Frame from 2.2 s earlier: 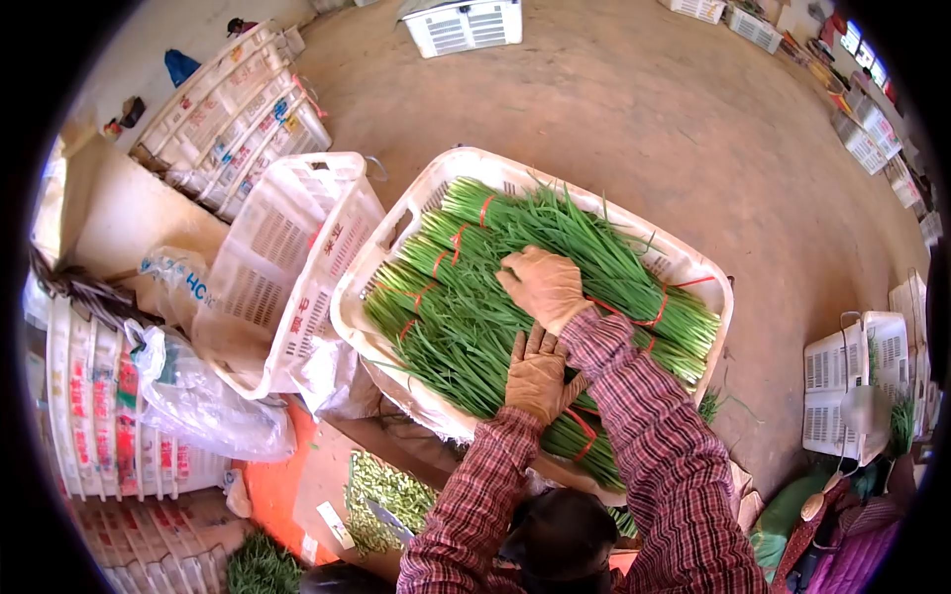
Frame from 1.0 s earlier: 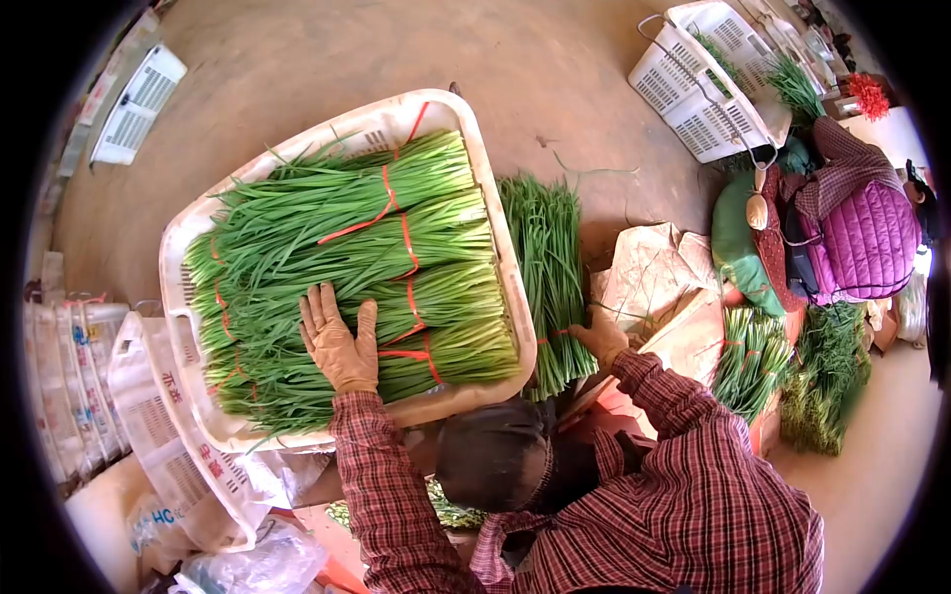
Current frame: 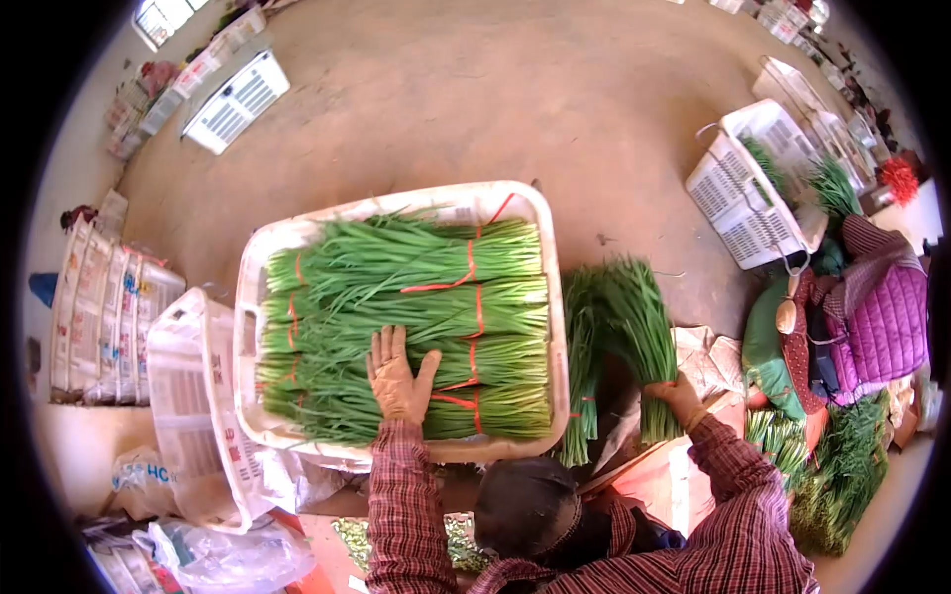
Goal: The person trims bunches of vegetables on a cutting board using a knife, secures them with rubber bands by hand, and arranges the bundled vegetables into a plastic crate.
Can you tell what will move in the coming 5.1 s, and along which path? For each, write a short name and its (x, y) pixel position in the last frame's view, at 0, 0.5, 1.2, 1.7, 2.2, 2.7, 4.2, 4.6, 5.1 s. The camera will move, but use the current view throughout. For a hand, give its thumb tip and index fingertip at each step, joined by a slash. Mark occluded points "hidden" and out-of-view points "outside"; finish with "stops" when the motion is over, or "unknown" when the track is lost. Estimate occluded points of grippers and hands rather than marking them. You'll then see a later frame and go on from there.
bunch of green chives with red band: (645, 345) (681, 216) (353, 113) (379, 224) (380, 236) (380, 228) (385, 247) (388, 241) (390, 236)
left hand: (434, 353)/(396, 326) (427, 306)/(397, 281) (487, 231)/(472, 228) (484, 255)/(469, 256) (481, 250)/(468, 253) (483, 253)/(465, 250) (437, 276)/(416, 274) (440, 280)/(421, 285) (439, 275)/(412, 282)
right hand: (647, 388)/(657, 373) (665, 280)/(659, 254) (455, 165)/(467, 92) (464, 244)/(427, 189) (478, 248)/(446, 204) (468, 238)/(441, 194) (388, 251)/(403, 223) (414, 253)/(401, 213) (406, 243)/(396, 202)

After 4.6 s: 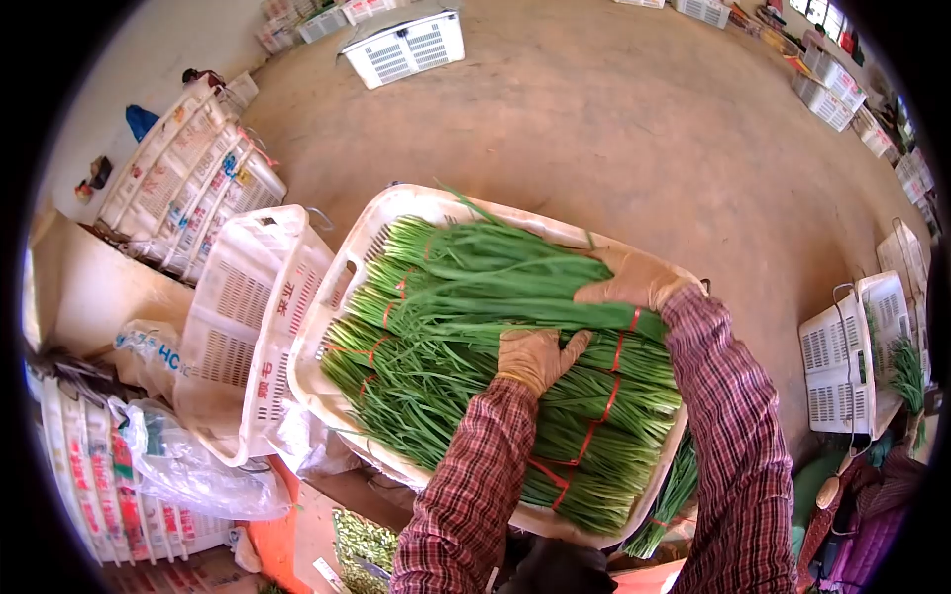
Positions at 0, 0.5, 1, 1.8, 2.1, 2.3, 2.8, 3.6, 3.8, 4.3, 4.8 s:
bunch of green chives with red band: (557, 276) (559, 272) (565, 272) (579, 279) stops
left hand: (584, 339)/(557, 331) (588, 335)/(552, 324) (584, 335)/(559, 317) (600, 325)/(588, 281) (607, 325)/(588, 278) (605, 325)/(586, 279) (606, 351)/(591, 293) (426, 522)/(393, 486) outside/(334, 581) outside outside/(356, 590)
right hand: (582, 305)/(578, 252) (580, 292)/(581, 239) (590, 307)/(596, 251) (593, 309)/(615, 274) (693, 259)/(692, 242) (674, 308)/(674, 280) (711, 347)/(711, 315) (646, 545)/(652, 538) (600, 499)/(598, 482) (567, 370)/(575, 358) (506, 327)/(510, 308)

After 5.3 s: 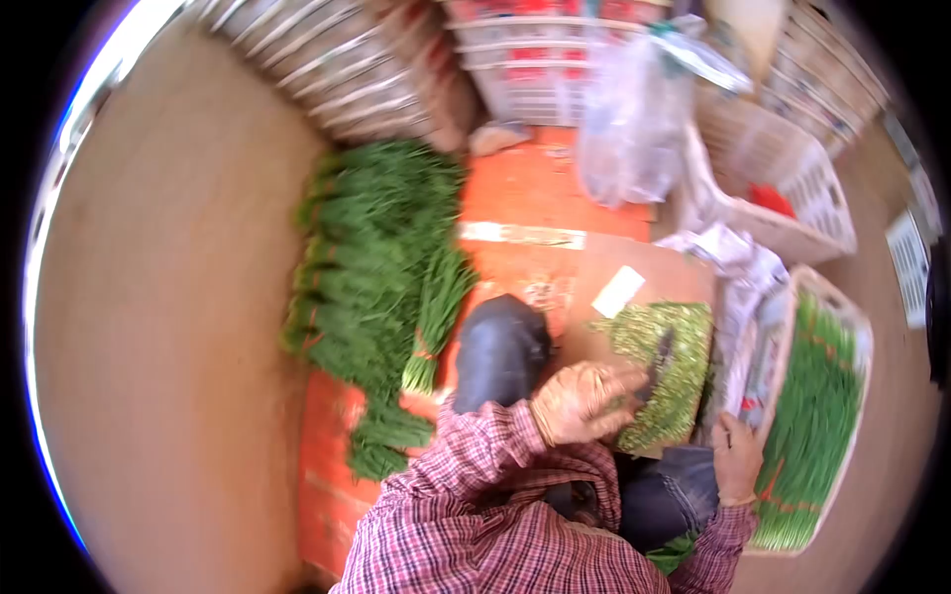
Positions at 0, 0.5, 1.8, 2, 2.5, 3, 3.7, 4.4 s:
bunch of green chives with red band: hidden (321, 337) (352, 333) (349, 332) (330, 302) (521, 263) (610, 336) (603, 335)
knife with wooden handle: (652, 377) (652, 377) (646, 384) (639, 379) (646, 384) (674, 368) (683, 425) (679, 429)
left hand: (623, 412)/(642, 372) (419, 378)/(420, 367) (325, 300)/(314, 331) (326, 300)/(313, 333) (325, 294)/(306, 286) (521, 298)/(534, 226) (639, 396)/(671, 329) (644, 389)/(662, 342)
right hand: (718, 429)/(724, 416) (634, 435)/(649, 416) (605, 401)/(643, 409) (603, 398)/(638, 409) (618, 407)/(651, 418) (655, 409)/(664, 407) (656, 446)/(675, 436) (652, 446)/(664, 440)

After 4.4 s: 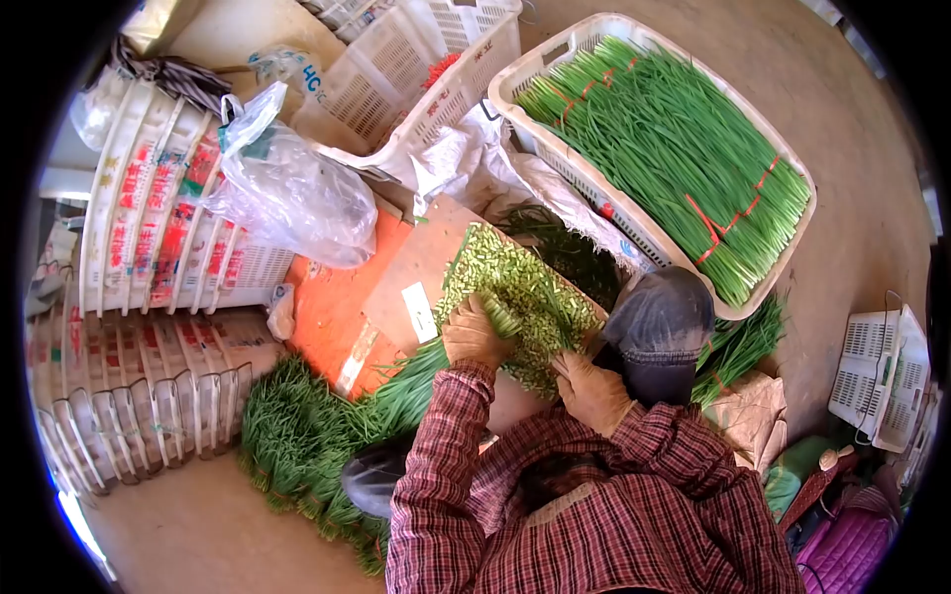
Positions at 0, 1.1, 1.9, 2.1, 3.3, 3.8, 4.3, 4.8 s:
bunch of green chives with red band: (438, 361) (441, 357) (439, 355) (438, 356) (429, 442) (456, 468) (458, 501) (442, 485)
knife with wooden handle: (557, 342) (544, 331) (537, 333) (540, 336) hidden hidden hidden hidden
left hand: (514, 340)/(474, 303) (510, 336)/(474, 300) (512, 336)/(475, 301) (514, 337)/(474, 302) (358, 429)/(420, 345) (393, 429)/(469, 373) (396, 463)/(493, 437) (457, 407)/(403, 336)
right hand: (560, 376)/(565, 356) (547, 360)/(559, 353) (540, 358)/(555, 352) (548, 362)/(563, 357) (485, 425)/(479, 350) (467, 431)/(441, 348) (446, 349)/(430, 318) (447, 482)/(439, 343)

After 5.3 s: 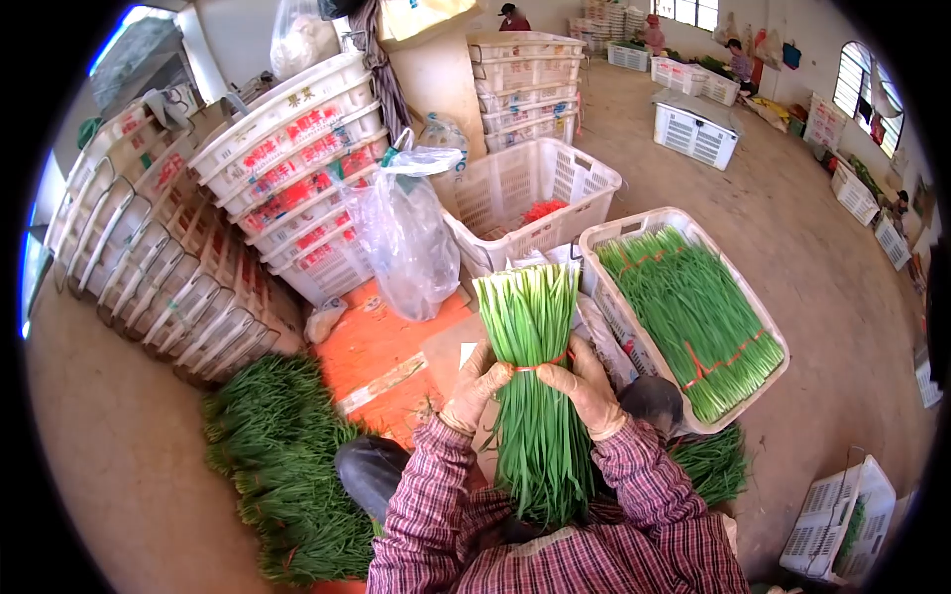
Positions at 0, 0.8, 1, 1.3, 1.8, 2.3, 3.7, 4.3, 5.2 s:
left hand: (510, 368)/(507, 327) (523, 357)/(509, 327) (528, 361)/(516, 330) (539, 365)/(529, 331) (554, 367)/(535, 332) (562, 363)/(540, 332) (556, 362)/(540, 327) (545, 361)/(526, 330) (541, 360)/(503, 329)
right hand: (544, 367)/(542, 328) (527, 320)/(521, 293) (535, 313)/(535, 293) (556, 321)/(561, 307) (562, 309)/(566, 299) (600, 224)/(600, 214) (569, 304)/(577, 291) (705, 173)/(713, 172) (501, 314)/(503, 297)

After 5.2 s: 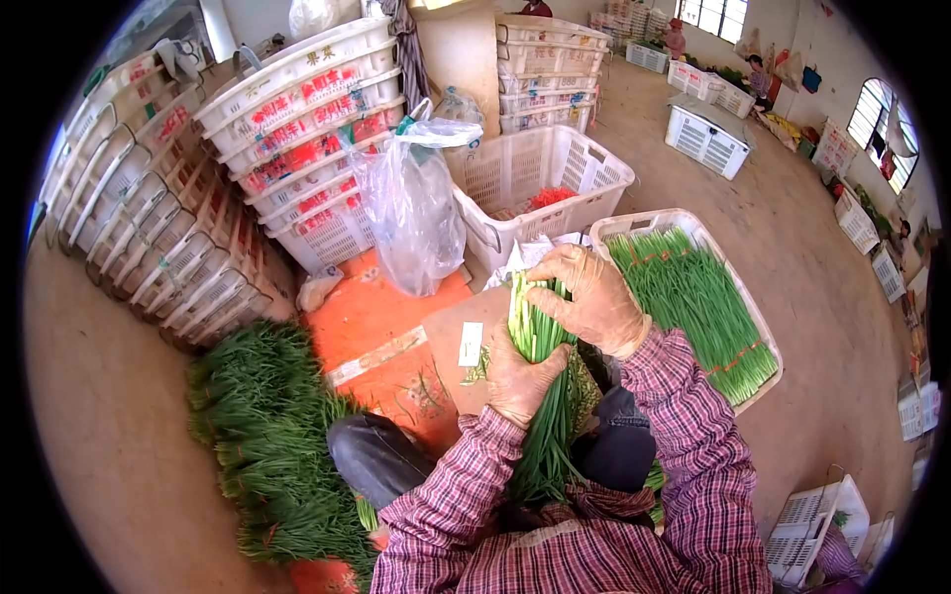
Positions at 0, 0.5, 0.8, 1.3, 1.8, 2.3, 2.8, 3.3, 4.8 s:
bunch of green chives with red band: (547, 383) (543, 378) (544, 378) (529, 379) (541, 384) (546, 369) (561, 352) (573, 350) (577, 337)
left hand: (563, 347)/(525, 312) (546, 349)/(524, 304) (531, 350)/(519, 302) (502, 352)/(503, 309) (517, 353)/(520, 307) (540, 340)/(519, 294) (575, 352)/(537, 285) (614, 389)/(534, 268) (538, 321)/(539, 317)
right hand: (534, 297)/(537, 280) (599, 245)/(610, 247) (585, 310)/(594, 261) (629, 285)/(638, 252) (583, 300)/(578, 282) (577, 360)/(595, 301) (547, 395)/(565, 326) (550, 392)/(585, 329) (568, 369)/(610, 317)

